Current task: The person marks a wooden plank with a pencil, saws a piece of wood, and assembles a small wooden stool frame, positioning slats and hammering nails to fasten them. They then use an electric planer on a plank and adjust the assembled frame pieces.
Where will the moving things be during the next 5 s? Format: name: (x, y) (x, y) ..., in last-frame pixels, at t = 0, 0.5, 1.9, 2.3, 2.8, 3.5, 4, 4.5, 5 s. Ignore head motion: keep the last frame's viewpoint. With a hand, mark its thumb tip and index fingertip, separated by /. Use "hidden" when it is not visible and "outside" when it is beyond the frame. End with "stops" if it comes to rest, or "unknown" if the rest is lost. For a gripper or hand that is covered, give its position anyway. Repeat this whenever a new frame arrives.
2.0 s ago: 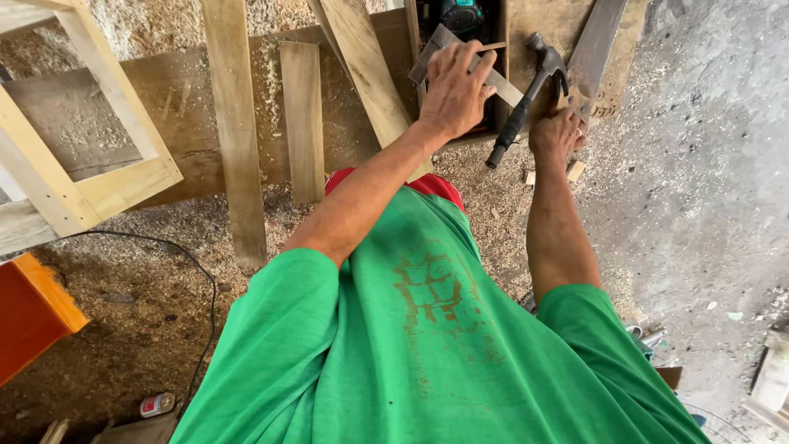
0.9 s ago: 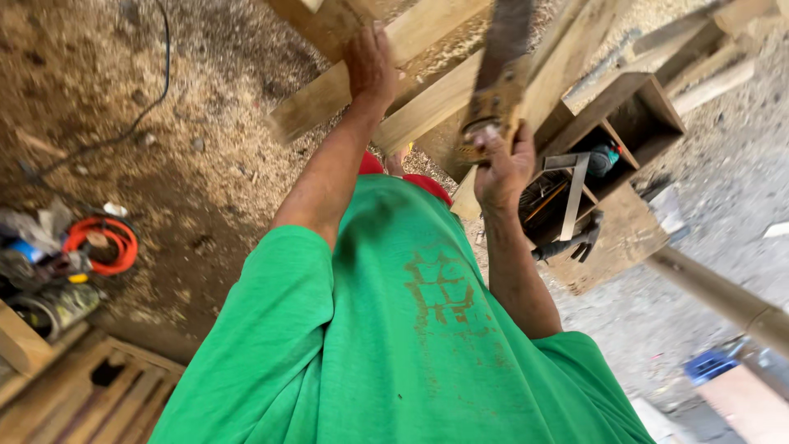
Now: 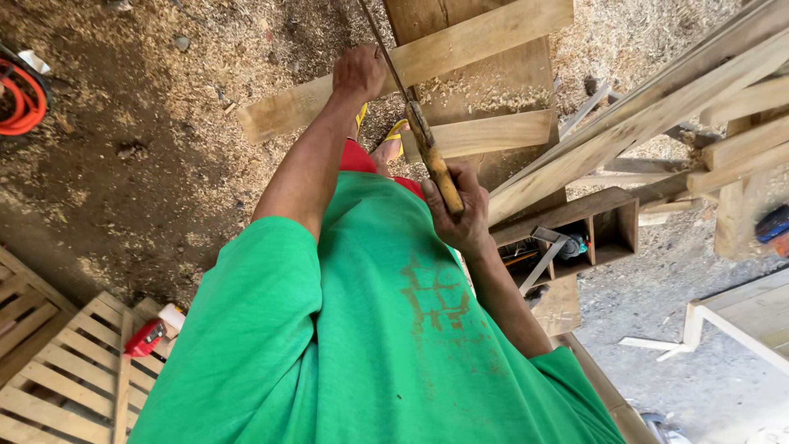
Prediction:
handsaw with wooden handle: (397, 80) (393, 48) (388, 33) (381, 5) (384, 13) (386, 7) (390, 11) (398, 39) (399, 56)
long wooden plank: (419, 62) (405, 38) (420, 33) (423, 27) (420, 28) (421, 20) stops
left hand: (379, 53)/(376, 72) (371, 14)/(368, 32) (374, 23)/(379, 26) (379, 25)/(374, 27) (370, 40)/(369, 18) (370, 46)/(368, 16) (372, 42)/(369, 2) (373, 44)/(373, 12) (374, 49)/(369, 10)
right hand: (425, 181)/(442, 170) (420, 133)/(439, 103) (423, 143)/(432, 116) (407, 88)/(417, 65) (412, 126)/(430, 90) (420, 109)/(424, 79) (432, 121)/(432, 88) (436, 148)/(441, 118) (441, 159)/(443, 129)

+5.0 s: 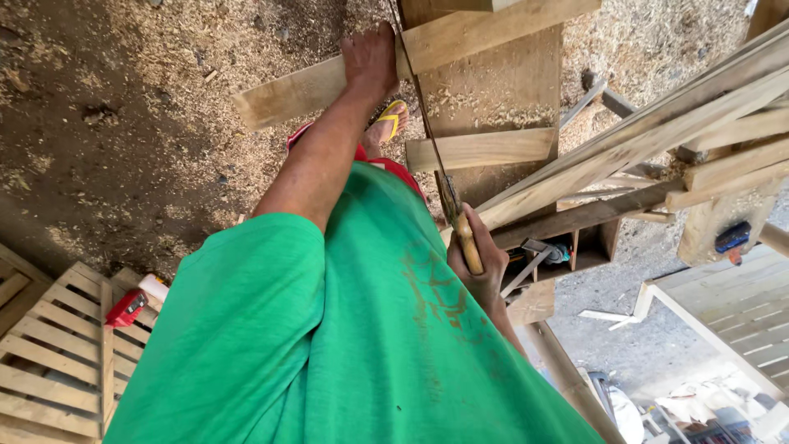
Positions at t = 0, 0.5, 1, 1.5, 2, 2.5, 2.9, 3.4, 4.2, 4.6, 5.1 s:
handsaw with wooden handle: (425, 121) (427, 123) (416, 92) (411, 77) (404, 60) (410, 79) (431, 136) (391, 44) (524, 178) (559, 199) (552, 152)
long wooden plank: (438, 43) (437, 44) (440, 45) (445, 40) (445, 38) (445, 39) (450, 34) (480, 36) (480, 36) (480, 36) (523, 116)
sawn-off wooden slat: hidden hidden hidden hidden hidden hidden hidden (317, 104) (447, 130) (495, 134) (495, 134)
left hand: (384, 70)/(381, 30) (384, 77)/(383, 36) (384, 78)/(381, 41) (386, 82)/(381, 45) (389, 81)/(382, 39) (395, 86)/(382, 41) (391, 89)/(376, 37) (373, 70)/(363, 30) (515, 143)/(518, 98) (537, 86)/(538, 28) (527, 101)/(523, 119)
right hand: (460, 224)/(465, 199) (461, 233)/(469, 204) (449, 210)/(457, 180) (436, 158)/(444, 128) (416, 107)/(419, 78) (431, 145)/(435, 117) (460, 238)/(468, 212) (427, 131)/(425, 97) (541, 321)/(559, 289) (507, 249)/(541, 252) (470, 214)/(511, 190)

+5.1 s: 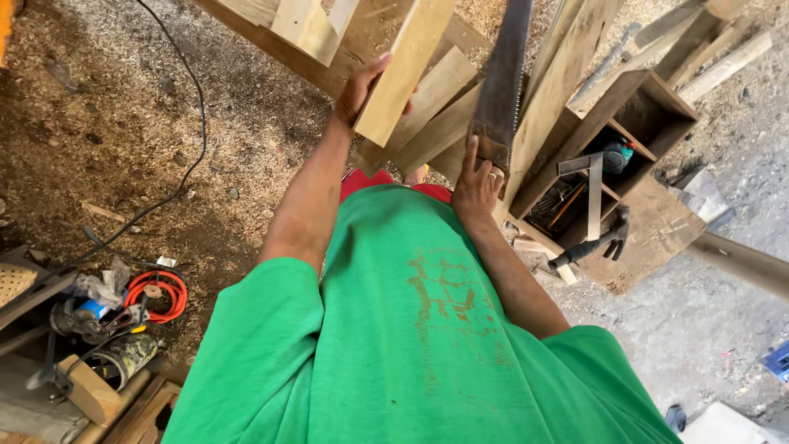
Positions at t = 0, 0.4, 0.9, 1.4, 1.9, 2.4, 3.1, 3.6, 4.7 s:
handsaw with wooden handle: (505, 68) (523, 68) (556, 93) (453, 142) stops
long wooden plank: (404, 64) (408, 66) (438, 89) (422, 79) (409, 85) (415, 82) (266, 15) (254, 86) outside
short wooden slat: (441, 128) (441, 128) (441, 128) (464, 113) (452, 94) (448, 105) (335, 42) (325, 108) (271, 403)
sawn-off wooden slat: (429, 96) (429, 96) (427, 85) (410, 100) (397, 118) (406, 107) (276, 44) (257, 102) outside
pale wooden stool frame: (296, 19) (296, 19) (296, 19) (296, 19) (296, 19) (296, 19) outside outside (298, 313)
left hand: (390, 51)/(415, 66) (393, 67)/(411, 65) (428, 136)/(404, 88) (425, 116)/(396, 80) (410, 131)/(399, 108) (400, 90)/(414, 86) (184, 9)/outside (154, 11)/outside (258, 382)/(275, 377)
right hand: (464, 177)/(476, 129) (454, 177)/(494, 136) (468, 182)/(511, 151) (433, 112)/(479, 121) (422, 114)/(449, 111) (405, 120)/(423, 110) (264, 37)/outside (244, 116)/(263, 81) outside/(266, 435)

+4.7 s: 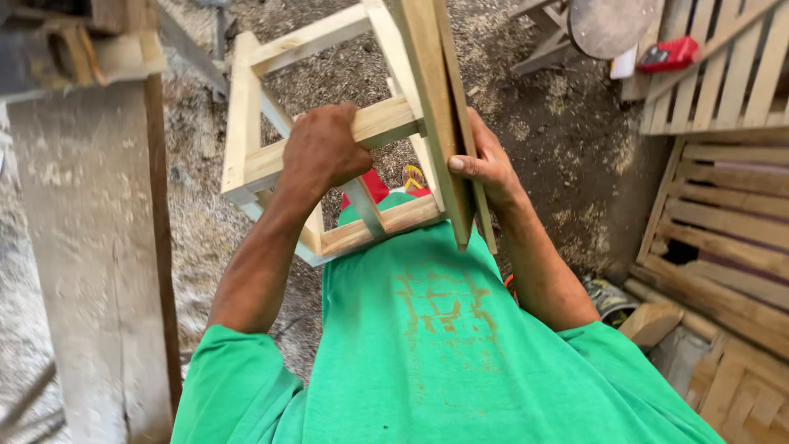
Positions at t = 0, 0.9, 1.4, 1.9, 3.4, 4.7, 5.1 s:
long wooden plank: (429, 92) (391, 1) outside outside (410, 16) (409, 22) (402, 14)
short wooden slat: (461, 117) (418, 31) (406, 8) (452, 17) (394, 59) (386, 64) (382, 60)
sawn-off wooden slat: (438, 117) (398, 24) (388, 7) (443, 8) (389, 44) (385, 53) (380, 49)
pale wooden stool frame: (333, 136) (351, 39) outside stops
round-topped dark stool: (604, 22) (604, 22) (604, 22) (604, 22) (443, 161) hidden (384, 109)
left hand: (357, 150)/(351, 131) (370, 39)/(372, 30) outside (461, 12)/(450, 2) (406, 48)/(406, 37) (402, 56)/(396, 40) (399, 50)/(389, 31)
right hand: (452, 164)/(440, 107) (394, 42)/(424, 35) (383, 17)/(416, 9) (444, 19)/(463, 12) (442, 177)/(441, 182) (409, 175)/(399, 183) (415, 184)/(406, 192)

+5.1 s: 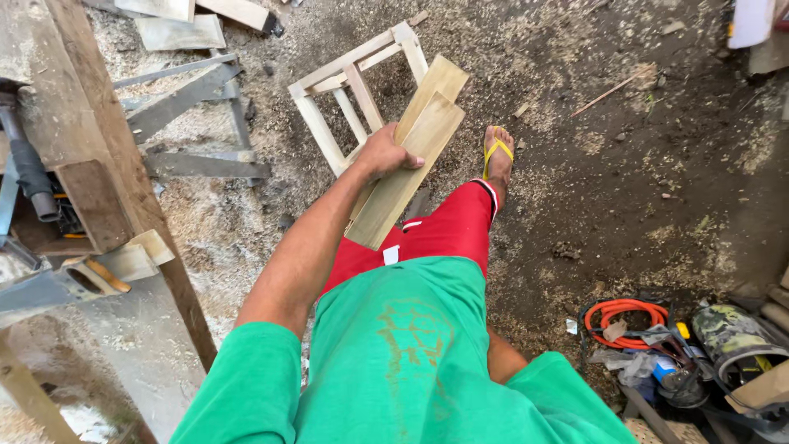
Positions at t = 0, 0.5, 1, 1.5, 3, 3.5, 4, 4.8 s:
metal try square: (7, 207) hidden hidden hidden (47, 148) (15, 121) outside outside
claw hammer with black handle: (25, 154) (25, 154) (9, 146) outside (46, 70) (41, 42) (51, 56) (90, 45)
long wooden plank: (419, 113) (383, 95) (247, 172) (224, 200) (45, 118) (35, 92) (43, 106) (75, 91)
short wooden slat: (404, 170) (390, 156) (279, 198) (252, 228) (78, 141) (66, 121) (72, 131) (101, 119)
sawn-off wooden slat: (399, 160) (381, 151) (272, 199) (246, 226) (73, 138) (59, 115) (66, 126) (95, 113)
left hand: (421, 162)/(408, 132) (400, 140)/(382, 120) (259, 173)/(255, 159) (233, 216)/(234, 193) (72, 177)/(20, 176) unknown
right hand: (470, 269)/(461, 275) (520, 179)/(520, 182) (122, 130)/(147, 130) outside (84, 171)/(102, 124) (76, 158)/(90, 109) (79, 159)/(94, 115) (104, 154)/(128, 110)

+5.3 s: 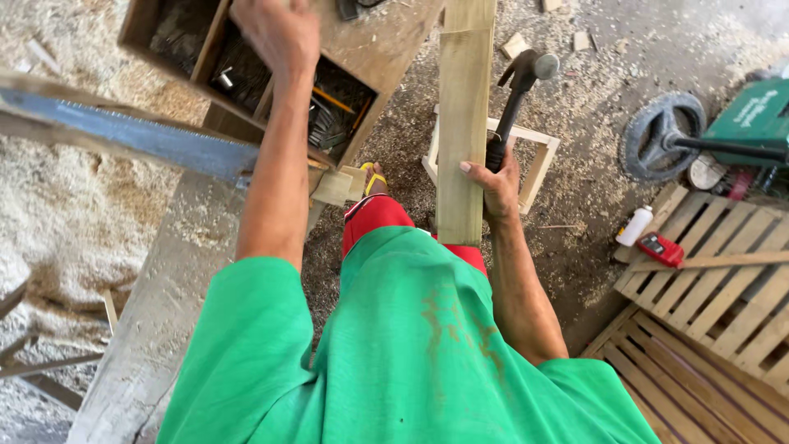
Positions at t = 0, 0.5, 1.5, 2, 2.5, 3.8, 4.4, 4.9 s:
claw hammer with black handle: (512, 107) (492, 104) (548, 106) (518, 128) (519, 129) (526, 150) (549, 171) (534, 179)
long wooden plank: (465, 111) (447, 110) (496, 102) (468, 135) (474, 138) (493, 143) (469, 149) (469, 148)
short wooden slat: (462, 138) (449, 137) (494, 132) (470, 159) (474, 160) (497, 167) (479, 160) (478, 158)
sawn-off wooden slat: (462, 132) (448, 131) (494, 126) (470, 153) (473, 154) (495, 162) (476, 156) (475, 154)
wooden compartment toolbox: (247, 68) (299, 90) hidden hidden (329, 96) (336, 101) hidden hidden
left hand: (296, 11)/(269, 2) (322, 70)/(311, 72) unknown
right hand: (465, 167)/(477, 140) (453, 166)/(467, 140) (496, 173)/(506, 137) (479, 193)/(489, 163) (482, 188)/(492, 162) (504, 175)/(515, 173) (534, 183)/(545, 185) (511, 196)/(531, 186)

